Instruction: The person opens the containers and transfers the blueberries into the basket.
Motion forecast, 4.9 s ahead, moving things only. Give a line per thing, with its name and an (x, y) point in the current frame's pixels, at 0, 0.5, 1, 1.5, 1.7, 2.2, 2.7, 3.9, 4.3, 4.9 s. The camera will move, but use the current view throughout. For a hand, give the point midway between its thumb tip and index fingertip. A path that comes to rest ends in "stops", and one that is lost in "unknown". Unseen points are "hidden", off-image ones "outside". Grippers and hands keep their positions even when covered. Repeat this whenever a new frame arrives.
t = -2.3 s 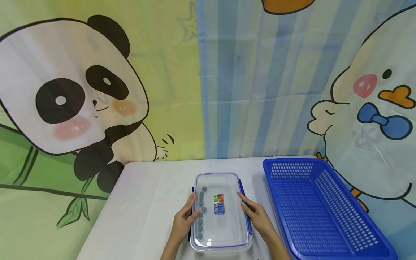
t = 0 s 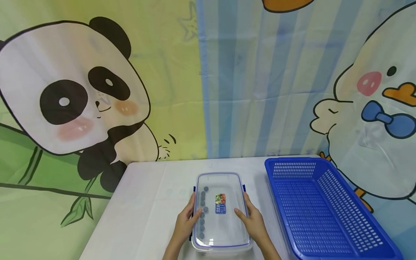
clear plastic lid with blue rim and label: (221, 209) (221, 209) (221, 208) (215, 206) (196, 210) (139, 234) (136, 243) stops
left hand: (196, 202) (196, 201) (196, 201) (188, 198) (167, 205) unknown

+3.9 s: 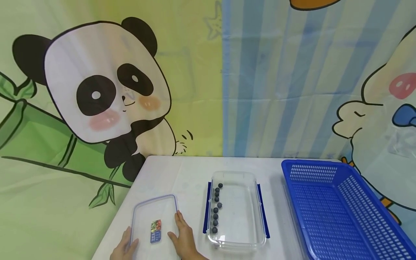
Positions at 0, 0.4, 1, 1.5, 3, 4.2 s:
right hand: (170, 224) (168, 230) (256, 194) (257, 199) (217, 230) (215, 239)

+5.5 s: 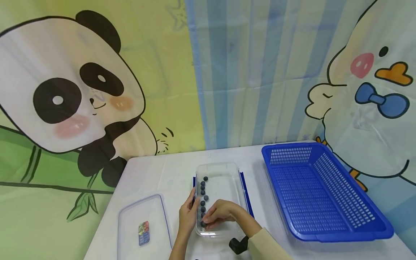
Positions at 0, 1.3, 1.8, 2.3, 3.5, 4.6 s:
blueberry: (203, 224) (290, 182) (288, 187) stops
right hand: (202, 223) (291, 184) (292, 188) (276, 165) (203, 217) (202, 229)

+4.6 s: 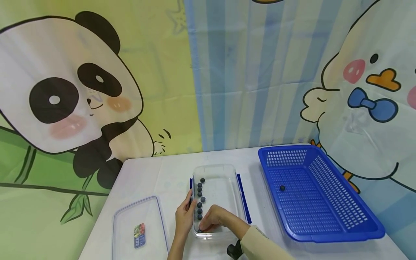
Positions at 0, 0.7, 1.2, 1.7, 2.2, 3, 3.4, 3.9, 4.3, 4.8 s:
blueberry: (200, 229) (200, 229) (212, 207) (286, 181) (295, 197) (298, 202) (292, 223) stops
right hand: (199, 231) (198, 232) (211, 205) (285, 181) (291, 197) (294, 199) (289, 194) (230, 182) (201, 208) (202, 215)

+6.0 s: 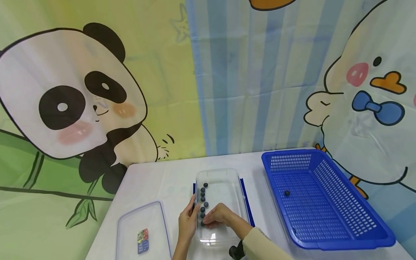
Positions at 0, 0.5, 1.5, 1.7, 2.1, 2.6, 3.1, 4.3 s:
blueberry: (203, 223) (203, 225) (284, 185) (297, 191) (302, 196) (301, 203) (294, 220) (294, 220)
right hand: (202, 223) (201, 226) (284, 184) (296, 191) (301, 196) (301, 202) (298, 197) (205, 215)

